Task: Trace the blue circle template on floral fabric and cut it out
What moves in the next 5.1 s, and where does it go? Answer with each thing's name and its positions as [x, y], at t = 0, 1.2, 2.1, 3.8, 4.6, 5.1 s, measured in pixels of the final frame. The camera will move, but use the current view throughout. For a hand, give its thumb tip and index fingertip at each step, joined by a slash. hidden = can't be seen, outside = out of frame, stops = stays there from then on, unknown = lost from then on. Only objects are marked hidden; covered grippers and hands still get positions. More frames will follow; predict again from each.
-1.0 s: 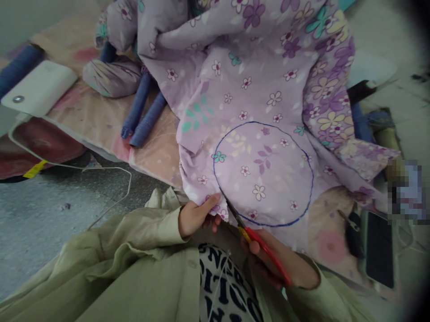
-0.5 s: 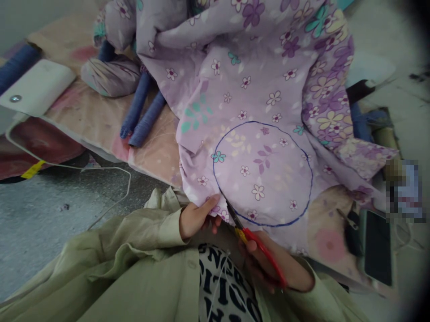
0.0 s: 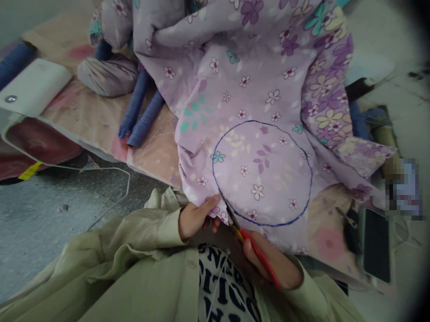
red and yellow handled scissors: [243, 235] [242, 230] [243, 229] hidden [237, 234] [236, 227]
left hand: [220, 196]/[220, 218] [222, 196]/[220, 221] [219, 197]/[219, 221] [220, 198]/[219, 221] [215, 195]/[211, 214] [215, 196]/[210, 213]
right hand: [240, 240]/[230, 248] [250, 227]/[234, 248] [247, 236]/[237, 244] unknown

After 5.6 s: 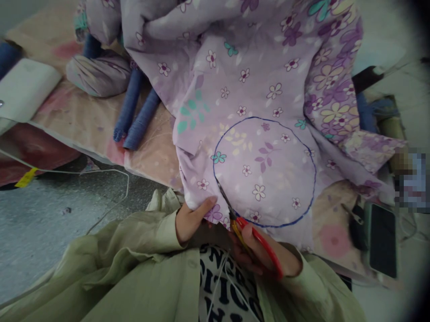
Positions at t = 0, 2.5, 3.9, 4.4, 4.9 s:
left hand: [217, 198]/[213, 216] [215, 198]/[212, 218] [214, 188]/[213, 199] [214, 193]/[206, 181] [214, 193]/[207, 181]
right hand: [242, 223]/[235, 246] [231, 228]/[229, 254] [240, 218]/[228, 242] [239, 215]/[228, 240] [240, 223]/[232, 242]

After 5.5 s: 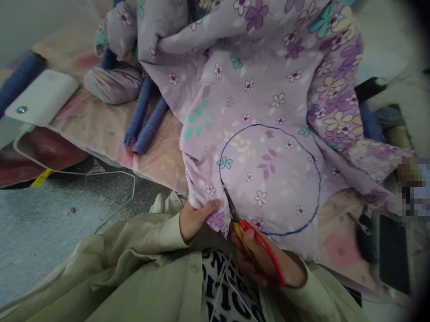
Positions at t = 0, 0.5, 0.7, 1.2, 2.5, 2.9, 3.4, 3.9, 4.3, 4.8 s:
red and yellow handled scissors: [242, 227] [242, 228] [242, 228] [241, 231] hidden [243, 233] [259, 241] [238, 230] [238, 231] [236, 227]
lilac floral fabric with blue circle outline: [249, 102] [248, 103] [248, 103] [248, 103] [251, 102] [257, 101] [268, 101] [260, 102] stops
left hand: [219, 198]/[210, 182] [220, 201]/[211, 185] [220, 201]/[213, 187] [222, 202]/[215, 187] [222, 188]/[222, 182] [228, 190]/[217, 172] [248, 194]/[234, 173] [222, 185]/[209, 167] stops

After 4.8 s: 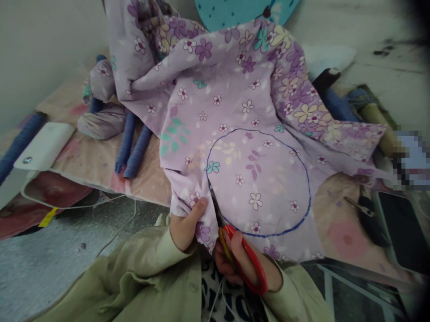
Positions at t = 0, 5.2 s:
left hand: [204, 195]/[193, 181] [206, 202]/[197, 191]

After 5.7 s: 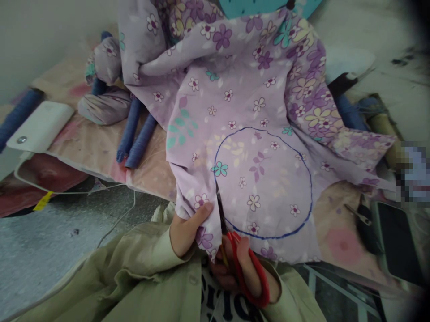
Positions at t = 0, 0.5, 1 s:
right hand: [225, 228]/[214, 261] [240, 228]/[220, 258] [234, 227]/[220, 256]

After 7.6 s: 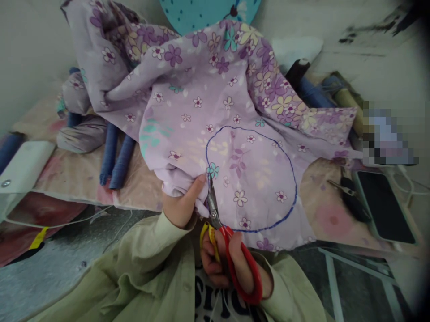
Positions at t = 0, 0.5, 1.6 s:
right hand: [232, 232]/[210, 253] [222, 234]/[205, 254] [229, 237]/[209, 254]

